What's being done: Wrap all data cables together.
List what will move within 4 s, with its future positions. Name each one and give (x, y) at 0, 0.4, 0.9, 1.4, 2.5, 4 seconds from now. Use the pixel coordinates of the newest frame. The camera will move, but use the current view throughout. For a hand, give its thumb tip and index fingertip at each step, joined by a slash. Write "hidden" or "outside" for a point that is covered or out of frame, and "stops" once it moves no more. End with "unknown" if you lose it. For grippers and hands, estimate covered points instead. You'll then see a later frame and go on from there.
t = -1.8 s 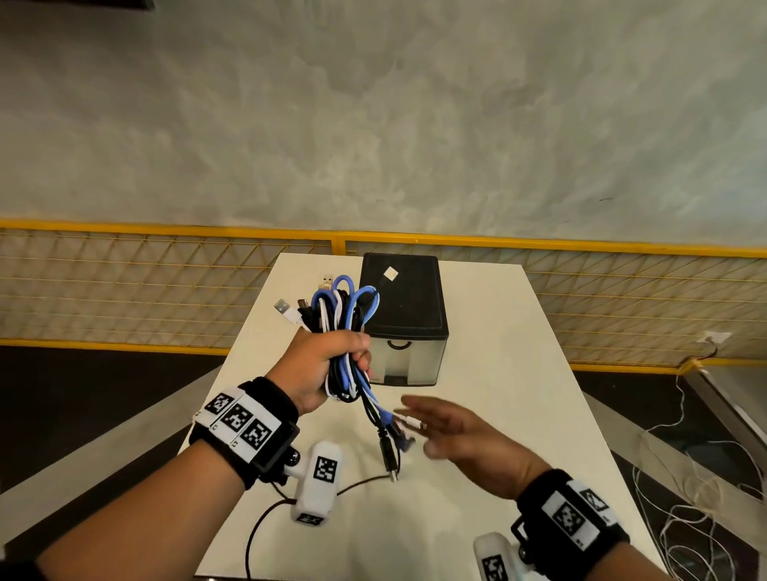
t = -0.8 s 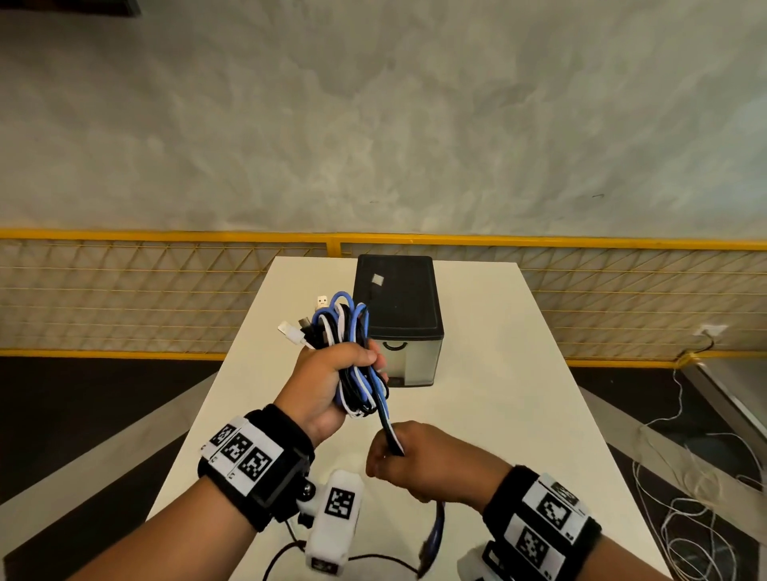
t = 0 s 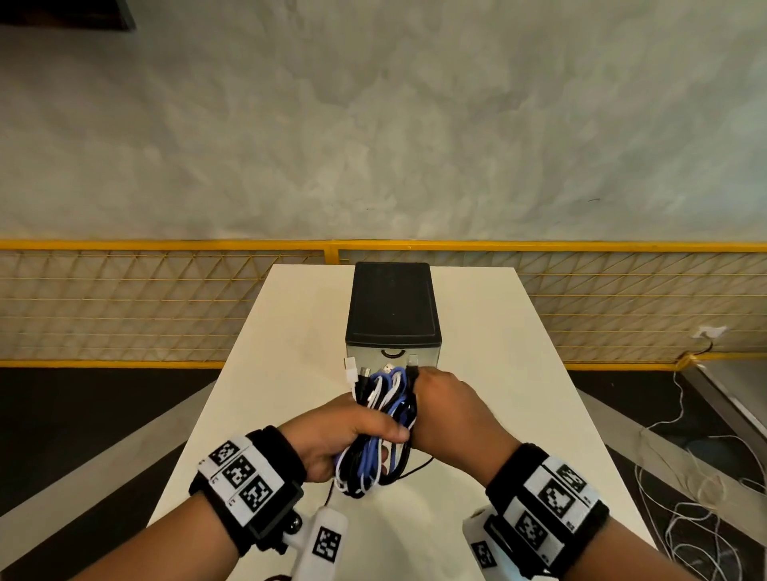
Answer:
bundle of blue, white and black data cables: (379, 425) (385, 435) (369, 408) (375, 380) (354, 346) (378, 411)
left hand: (403, 444)/(411, 428) (411, 459)/(420, 423) (391, 431)/(394, 412) (391, 387)/(394, 378) (376, 341)/(378, 344) (396, 425)/(400, 415)
right hand: (391, 415)/(392, 394) (389, 424)/(390, 383) (413, 409)/(403, 391) (406, 420)/(384, 372) (394, 471)/(382, 437) (410, 385)/(407, 388)

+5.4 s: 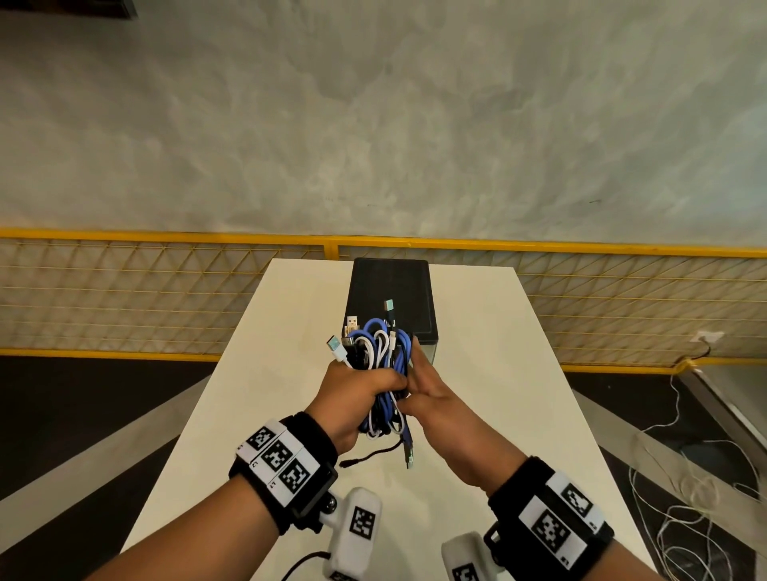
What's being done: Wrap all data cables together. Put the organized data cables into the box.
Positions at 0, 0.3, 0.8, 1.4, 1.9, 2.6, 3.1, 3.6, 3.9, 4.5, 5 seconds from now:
bundle of blue, white and black data cables: (380, 371) (374, 362) (384, 395) (380, 417) (385, 414) (371, 408) (367, 314) (381, 311) (380, 310) (383, 313) (418, 345)
translucent plastic drawer: (425, 352) (425, 352) (425, 352) (425, 352) (425, 352) (425, 352) (425, 352) (337, 272) (335, 277) (368, 361) (392, 371)
left hand: (401, 385)/(406, 365) (399, 371)/(394, 357) (407, 407)/(417, 391) (406, 429)/(410, 407) (399, 419)/(406, 407) (389, 423)/(401, 400) (355, 334)/(362, 317) (365, 329)/(372, 313) (363, 331)/(369, 317) (364, 336)/(367, 321) (418, 363)/(427, 334)
right hand: (402, 408)/(388, 337) (443, 360)/(432, 360) (413, 418)/(404, 402) (397, 385)/(368, 387) (379, 389)/(362, 390) (373, 381)/(372, 374) (375, 388)/(389, 341) (373, 389)/(386, 341) (376, 395)/(381, 364) (388, 506)/(380, 456) (392, 507)/(382, 457)

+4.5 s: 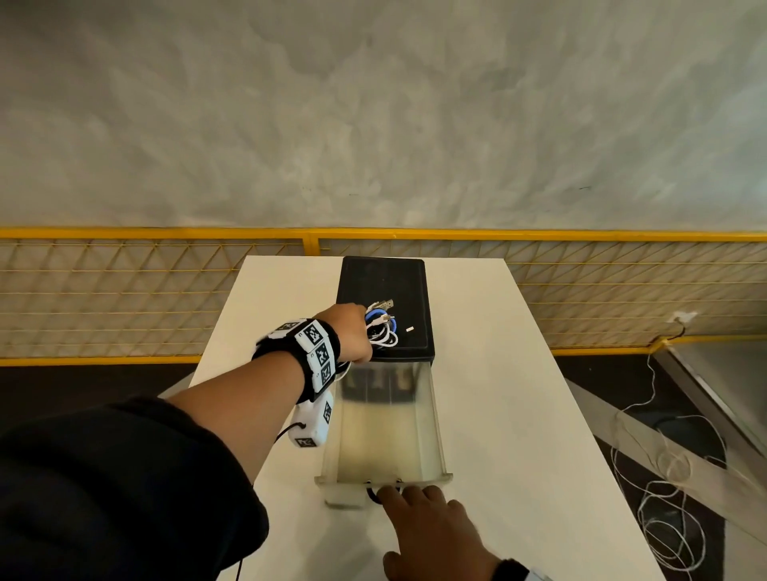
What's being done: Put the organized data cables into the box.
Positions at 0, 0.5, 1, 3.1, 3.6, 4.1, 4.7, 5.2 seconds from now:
bundle of blue, white and black data cables: (378, 327) (419, 363) (419, 376) hidden hidden (373, 401) hidden hidden
translucent plastic drawer: (383, 436) (394, 445) (393, 444) hidden hidden hidden (379, 388) (374, 374)
left hand: (358, 355)/(360, 336) (421, 386)/(428, 349) (408, 391)/(414, 372) unknown

